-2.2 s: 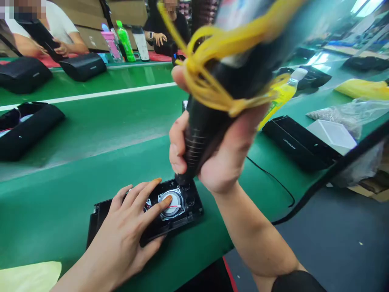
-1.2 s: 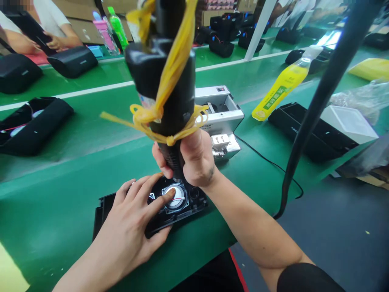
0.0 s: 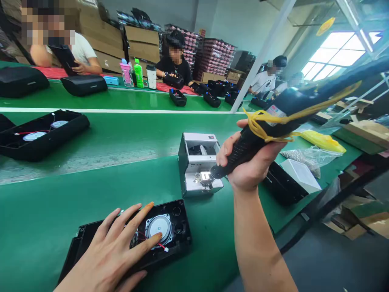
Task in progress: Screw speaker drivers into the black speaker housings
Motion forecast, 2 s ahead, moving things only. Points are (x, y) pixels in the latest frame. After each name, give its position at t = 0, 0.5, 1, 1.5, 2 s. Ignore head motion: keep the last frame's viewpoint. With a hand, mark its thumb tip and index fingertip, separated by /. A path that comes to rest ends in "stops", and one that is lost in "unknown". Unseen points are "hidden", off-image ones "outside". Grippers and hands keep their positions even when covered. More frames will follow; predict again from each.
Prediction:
black electric screwdriver with yellow bands: (267, 130) (256, 147) (153, 171) (134, 169) (128, 171)
left hand: (134, 252)/(162, 235) (121, 261)/(156, 235) (131, 278)/(152, 239) (133, 273)/(152, 234) (133, 274)/(151, 234)
right hand: (287, 134)/(239, 124) (289, 151)/(232, 132) unknown

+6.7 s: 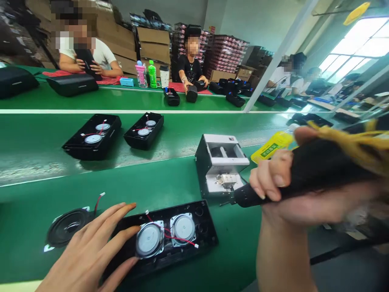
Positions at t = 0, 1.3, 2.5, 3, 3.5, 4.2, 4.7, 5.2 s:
black electric screwdriver with yellow bands: (322, 166) (168, 156) (152, 176) (308, 146) (300, 155) (297, 148) (302, 158) hidden
left hand: (131, 251)/(140, 231) (151, 247)/(154, 224) (148, 246)/(155, 224) unknown
right hand: outside/(304, 129) (179, 165)/(161, 182) (166, 193)/(152, 196) (358, 152)/(281, 135) (344, 167)/(268, 145) (344, 152)/(274, 139) (373, 162)/(278, 136) unknown

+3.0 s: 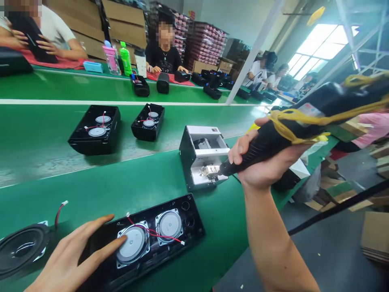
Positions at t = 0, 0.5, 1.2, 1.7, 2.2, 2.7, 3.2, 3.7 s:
black electric screwdriver with yellow bands: (283, 131) (276, 140) (272, 135) (277, 143) hidden (54, 191) (61, 188) (46, 196)
right hand: (325, 133)/(258, 122) (313, 148)/(247, 133) (312, 135)/(252, 127) (338, 141)/(256, 123) unknown

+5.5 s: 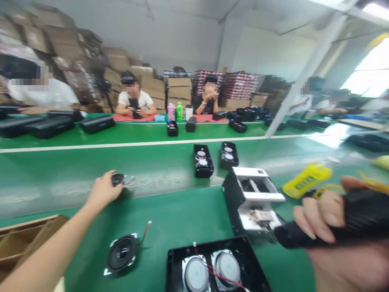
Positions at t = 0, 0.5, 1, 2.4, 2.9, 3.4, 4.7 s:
black electric screwdriver with yellow bands: hidden (338, 194) (346, 205) (307, 255) hidden hidden (354, 209)
black speaker driver with dark wire: (117, 179) (114, 195) (107, 225) stops

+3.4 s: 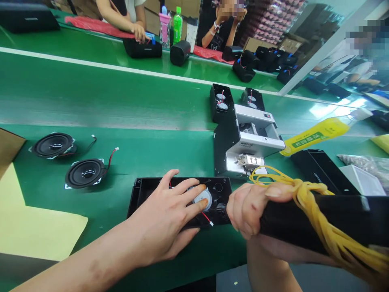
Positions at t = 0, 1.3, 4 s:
black electric screwdriver with yellow bands: hidden outside (240, 235)
left hand: (201, 231)/(212, 205) (202, 222)/(213, 204) (179, 228)/(193, 206)

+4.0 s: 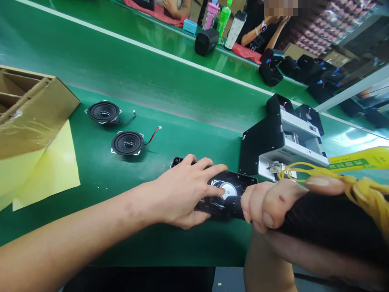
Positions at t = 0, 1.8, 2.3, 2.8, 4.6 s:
black electric screwdriver with yellow bands: (334, 223) outside outside hidden hidden

